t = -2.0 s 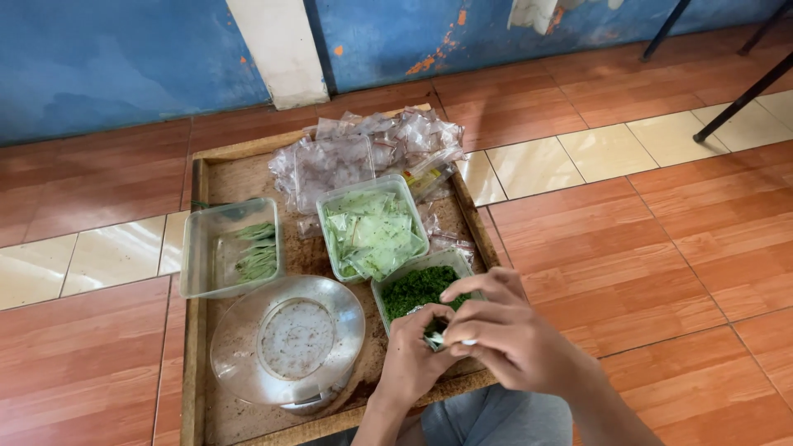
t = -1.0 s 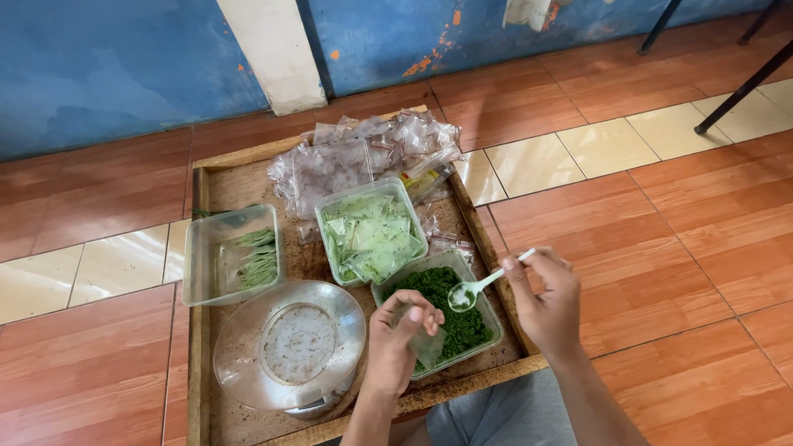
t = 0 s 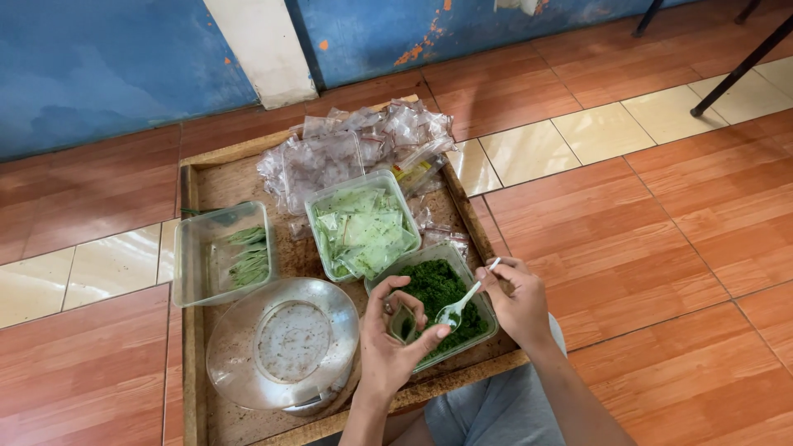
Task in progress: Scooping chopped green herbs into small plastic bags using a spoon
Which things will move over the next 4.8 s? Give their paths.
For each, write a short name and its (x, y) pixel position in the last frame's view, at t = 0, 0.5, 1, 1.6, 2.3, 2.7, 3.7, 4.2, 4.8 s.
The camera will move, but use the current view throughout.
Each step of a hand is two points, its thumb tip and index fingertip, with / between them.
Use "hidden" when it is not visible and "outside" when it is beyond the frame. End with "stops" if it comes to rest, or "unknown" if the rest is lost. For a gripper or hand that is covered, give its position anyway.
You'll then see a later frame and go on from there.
white plastic spoon: (470, 295) (472, 295) (483, 281) (462, 286) (447, 304) (464, 277) (478, 320) stops
small clear zip bag: (404, 326) (399, 317) (413, 320) (430, 317) (426, 314) (424, 314) (403, 348) (408, 333) (419, 330)
left hand: (443, 324)/(408, 280) (437, 312)/(402, 276) (453, 323)/(412, 273) (472, 325)/(421, 263) (461, 324)/(425, 259) (456, 321)/(414, 251) (360, 368)/(363, 266) (393, 398)/(384, 370) (386, 395)/(377, 355)
right hand: (479, 273)/(475, 282) (482, 270)/(477, 282) (503, 258)/(496, 263) (465, 274)/(465, 285) (447, 307)/(440, 309) (483, 267)/(468, 269) (435, 367)/(433, 348) (422, 380)/(425, 347) (418, 377)/(429, 337)

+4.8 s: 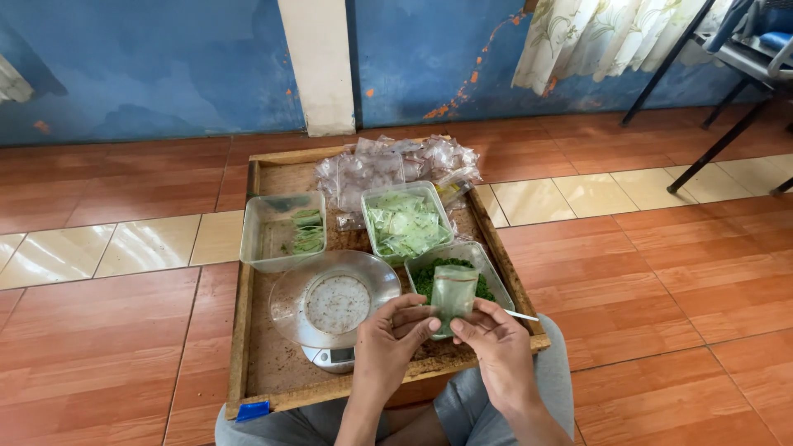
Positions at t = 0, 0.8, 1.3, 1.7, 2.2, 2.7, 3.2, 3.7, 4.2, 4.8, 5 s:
small clear zip bag: (454, 297) (451, 289) (426, 294) (341, 298) (351, 330) (351, 330) (343, 327) (370, 327) (358, 297) (291, 202) (289, 204)
left hand: (436, 326)/(426, 300) (445, 301)/(435, 278) (433, 288)/(421, 257) (352, 297)/(346, 270) (332, 331)/(335, 313) (303, 370)/(302, 358) (326, 372)/(306, 346) (380, 344)/(353, 300) (352, 292)/(351, 271) (293, 202)/(294, 188) (290, 204)/(292, 190)
right hand: (455, 326)/(463, 300) (464, 301)/(471, 279) (461, 310)/(468, 274) (486, 299)/(484, 275) (459, 313)/(460, 289) (410, 342)/(411, 322) (353, 341)/(357, 335) (378, 327)/(379, 322) (434, 306)/(440, 293) (480, 298)/(477, 301) (485, 294)/(482, 297)

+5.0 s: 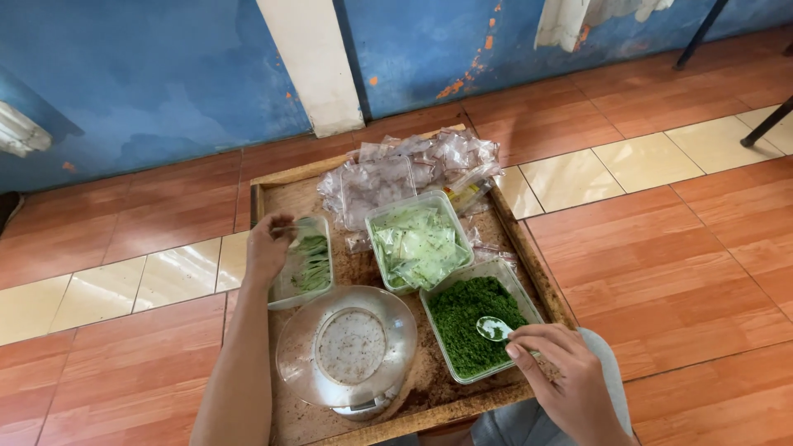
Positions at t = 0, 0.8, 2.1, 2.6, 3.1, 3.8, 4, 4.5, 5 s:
small clear zip bag: (295, 232) (313, 243) hidden hidden hidden hidden hidden hidden hidden
small clear zip bag: hidden hidden hidden (433, 271) (455, 234) (475, 356) (495, 390) (488, 415) (461, 440)
left hand: (294, 235)/(294, 220) (300, 252)/(321, 236) (503, 407)/(513, 409) (510, 417)/(519, 412) (506, 399)/(518, 412) (491, 388)/(433, 335) (516, 392)/(458, 343) (503, 418)/(477, 379) (484, 435)/(457, 398)
right hand: (512, 350)/(509, 351) (496, 358)/(492, 353) (441, 282)/(442, 271) (433, 276)/(433, 265) (459, 247)/(462, 224) (500, 366)/(496, 352) (524, 411)/(517, 402) (515, 439)/(507, 430) outside

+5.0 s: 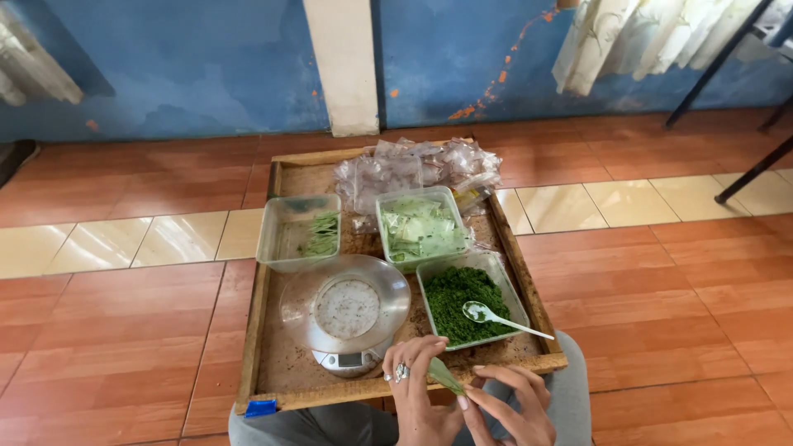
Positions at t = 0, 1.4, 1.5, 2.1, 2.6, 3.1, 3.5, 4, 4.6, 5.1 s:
white plastic spoon: (506, 322) (500, 328) (501, 324) (500, 315) (482, 281) (482, 265) (482, 267) (470, 264) (490, 303) (488, 310)
small clear zip bag: (445, 377) (421, 349) (420, 349) (426, 359) (424, 356) (441, 353) stops
left hand: (465, 376)/(445, 343) (447, 342)/(440, 340) (446, 342)/(439, 340) (459, 350)/(445, 352) (453, 350)/(447, 344) (468, 347)/(462, 337) (468, 345)/(460, 336) (466, 340)/(458, 336) (466, 345)/(458, 335) (473, 350)/(462, 339)
right hand: (466, 391)/(462, 386) (520, 338)/(523, 326) (525, 330)/(527, 320) (515, 310)/(511, 306) (485, 284)/(479, 275) (481, 257)/(482, 261) (483, 256)/(482, 259) (471, 255)/(470, 260) (501, 299)/(488, 294) (500, 308)/(486, 302)

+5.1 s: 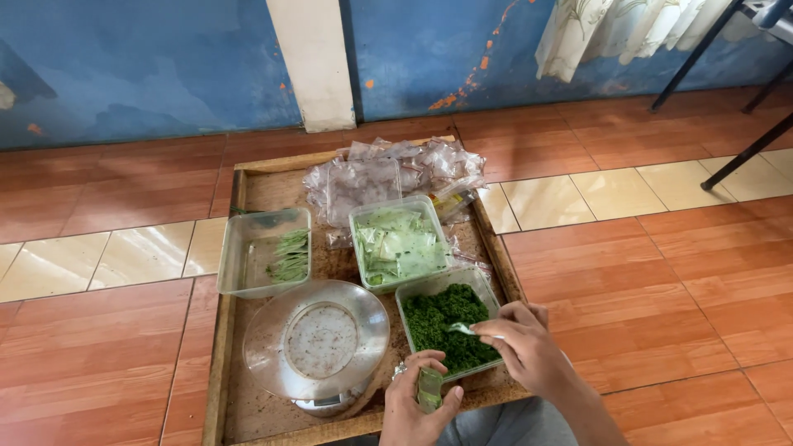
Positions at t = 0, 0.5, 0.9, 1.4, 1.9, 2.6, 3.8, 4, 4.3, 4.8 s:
white plastic spoon: (477, 331) (480, 330) (478, 337) (491, 315) (470, 322) (498, 317) (486, 323) (498, 322) (516, 321) (509, 320)
left hand: (462, 385)/(450, 371) (459, 394)/(449, 381) (464, 398)/(442, 380) (469, 398)/(447, 378) (454, 383)/(438, 373) (460, 389)/(442, 375) (453, 376)/(436, 356) stops
right hand: (490, 337)/(475, 331) (489, 333)/(482, 330) (488, 343)/(479, 339) (495, 318)/(492, 314) (483, 329)/(474, 322) (505, 310)/(502, 315) (500, 316)/(489, 319) (519, 313)/(509, 314) (536, 312)/(528, 318) (530, 311)/(521, 313)

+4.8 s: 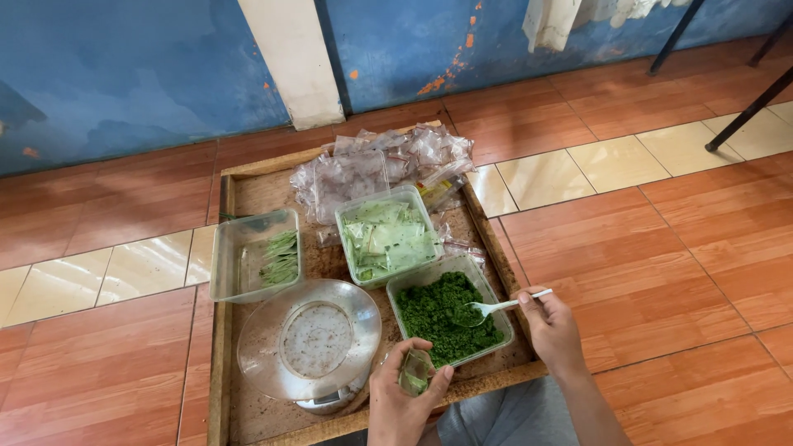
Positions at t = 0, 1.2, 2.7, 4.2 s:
small clear zip bag: (416, 370) (419, 374) (448, 341) (422, 339)
left hand: (449, 365)/(433, 349) (450, 367)/(436, 353) (482, 343)/(464, 321) (450, 342)/(438, 327)
right hand: (523, 295)/(515, 297) (525, 294)/(518, 294) (521, 312)/(507, 314) (537, 284)/(529, 283)

